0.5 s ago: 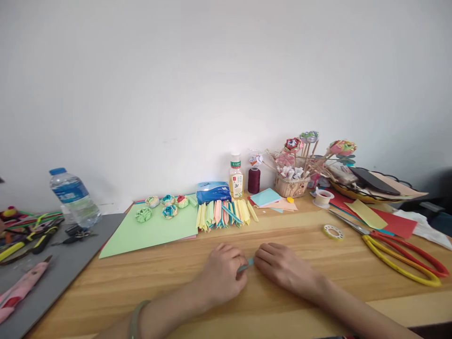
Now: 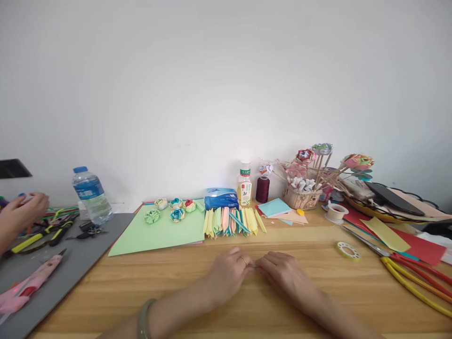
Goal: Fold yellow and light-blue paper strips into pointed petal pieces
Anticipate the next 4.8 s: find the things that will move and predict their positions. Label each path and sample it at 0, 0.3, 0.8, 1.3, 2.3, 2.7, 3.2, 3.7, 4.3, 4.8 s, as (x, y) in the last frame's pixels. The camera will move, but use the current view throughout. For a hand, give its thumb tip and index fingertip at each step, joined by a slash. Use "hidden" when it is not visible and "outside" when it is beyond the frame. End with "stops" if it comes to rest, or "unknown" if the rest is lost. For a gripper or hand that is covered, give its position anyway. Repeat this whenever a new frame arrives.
narrow folded light-blue paper petal: (253, 265) (256, 264) (274, 225) (250, 209) (264, 218) stops
light-blue paper strip: hidden hidden hidden hidden hidden (270, 226) (264, 258) (274, 282) (274, 288) (277, 291)
left hand: (248, 267)/(251, 269) (245, 261)/(246, 267) (231, 219)/(237, 220) (236, 210)/(244, 212) (252, 229)/(255, 230) (269, 253)/(264, 253) (252, 264)/(257, 271) (251, 281)/(259, 283) (259, 298)/(261, 294) (263, 304)/(260, 295)
right hand: (260, 267)/(260, 275) (271, 263)/(272, 276) (284, 231)/(289, 245) (253, 219)/(253, 215) (278, 221)/(277, 213) (287, 231)/(282, 231) (279, 265)/(267, 267) (306, 260)/(301, 248) (294, 288)/(283, 289) (294, 294)/(293, 303)

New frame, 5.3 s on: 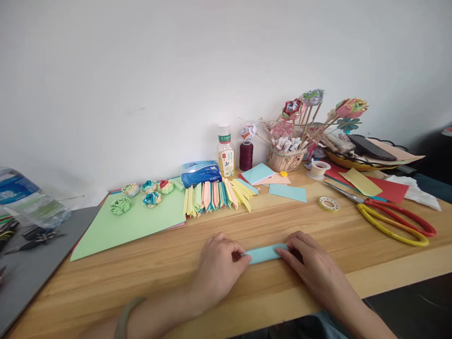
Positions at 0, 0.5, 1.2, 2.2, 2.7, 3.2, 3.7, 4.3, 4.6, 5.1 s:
light-blue paper strip: (265, 253) (265, 253) (265, 253) (264, 239) (268, 244) (274, 247) (278, 250) (262, 245) stops
left hand: (246, 256)/(246, 261) (241, 255)/(242, 257) (243, 255)/(264, 259) (250, 237)/(245, 236) (249, 243)/(246, 238) (253, 248)/(246, 244) (255, 250)/(248, 250) (241, 246)/(245, 259) (243, 252)/(239, 261) (248, 263)/(260, 254)
right hand: (280, 245)/(287, 259) (277, 245)/(288, 257) (278, 246)/(279, 246) (285, 238)/(284, 228) (290, 241)/(289, 245) (298, 244)/(294, 237) (304, 247)/(300, 245) (287, 239)/(280, 248) (285, 241)/(277, 250) (291, 248)/(274, 248)

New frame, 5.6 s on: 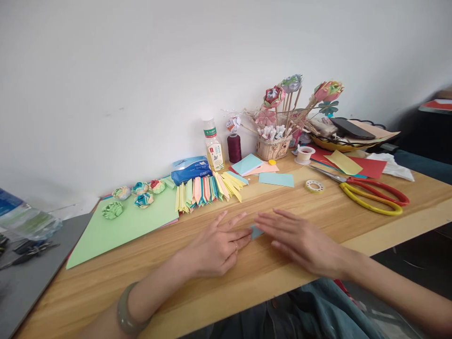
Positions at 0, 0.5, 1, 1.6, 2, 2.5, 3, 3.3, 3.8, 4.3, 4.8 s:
light-blue paper strip: (255, 232) (247, 235) (248, 233) (252, 234) (247, 235) (244, 227) (245, 234) (247, 235) (251, 235) (259, 235) (261, 235)
left hand: (237, 249)/(256, 238) (227, 261)/(239, 245) (223, 259)/(240, 244) (222, 261)/(238, 245) (219, 248)/(231, 240) (248, 249)/(255, 238) (248, 250)/(253, 244) (247, 252)/(249, 251) (239, 253)/(251, 250) (249, 259)/(252, 254) (250, 264)/(248, 263)
right hand: (273, 243)/(253, 226) (268, 256)/(248, 236) (252, 273)/(240, 235) (282, 242)/(266, 220) (272, 238)/(262, 240) (261, 232)/(264, 242) (260, 236)/(261, 247) (271, 239)/(248, 236) (257, 231)/(243, 232) (266, 249)/(259, 249) (264, 255)/(263, 259)

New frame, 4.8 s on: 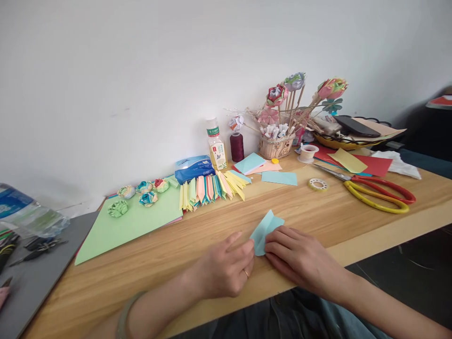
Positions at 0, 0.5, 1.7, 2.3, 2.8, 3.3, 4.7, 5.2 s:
light-blue paper strip: (265, 233) (264, 231) (258, 236) (271, 256) (268, 259) (267, 259) (255, 256) (256, 228)
left hand: (254, 261)/(252, 260) (255, 261)/(254, 260) (244, 246)/(251, 239) (236, 244)/(252, 243) (239, 241)/(248, 237) (242, 243)/(250, 237) (236, 244)/(236, 258) (239, 248)/(248, 244)
right hand: (269, 252)/(267, 257) (267, 244)/(268, 252) (259, 260)/(249, 250) (258, 228)/(257, 231) (259, 234)/(256, 236) (259, 237)/(255, 238) (273, 257)/(265, 263) (263, 240)/(261, 244)

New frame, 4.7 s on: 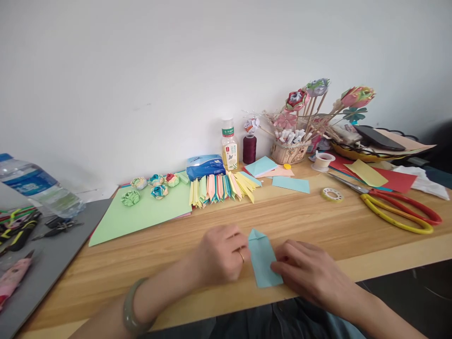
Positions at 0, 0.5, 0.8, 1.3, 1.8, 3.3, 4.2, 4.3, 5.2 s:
light-blue paper strip: (264, 259) (265, 231) (265, 230) (265, 230) (265, 230) (275, 248) (275, 253) stops
left hand: (246, 245)/(245, 258) (248, 249)/(256, 247) (251, 249)/(252, 249) (254, 250)/(254, 247) (256, 249)/(253, 249) (249, 243)/(255, 239) (254, 240)/(255, 239) (253, 241)/(257, 238) (251, 242)/(256, 239)
right hand: (282, 262)/(272, 268) (272, 244)/(269, 248) (269, 240)/(271, 247) (269, 240)/(271, 245) (270, 240)/(272, 245) (269, 229)/(266, 234) (268, 234)/(260, 235) stops

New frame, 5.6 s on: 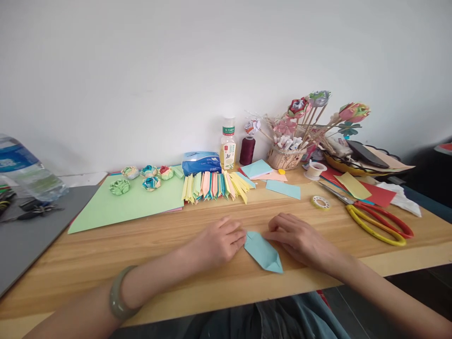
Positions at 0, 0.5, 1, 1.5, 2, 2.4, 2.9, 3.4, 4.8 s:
light-blue paper strip: (263, 251) (252, 228) stops
left hand: (239, 243)/(245, 239) (240, 238)/(240, 238) (241, 235)/(239, 239) (240, 235)/(242, 240) (240, 231)/(242, 235) (239, 231)/(241, 235) (239, 230)/(240, 235) (239, 229)/(239, 235) (237, 235)/(242, 234)
right hand: (277, 232)/(266, 238) (276, 233)/(266, 224) (269, 233)/(262, 232) (266, 223)/(266, 230) (264, 223)/(268, 230) (261, 222)/(266, 229) (261, 221)/(269, 227) (263, 223)/(268, 228) (277, 242)/(260, 234)

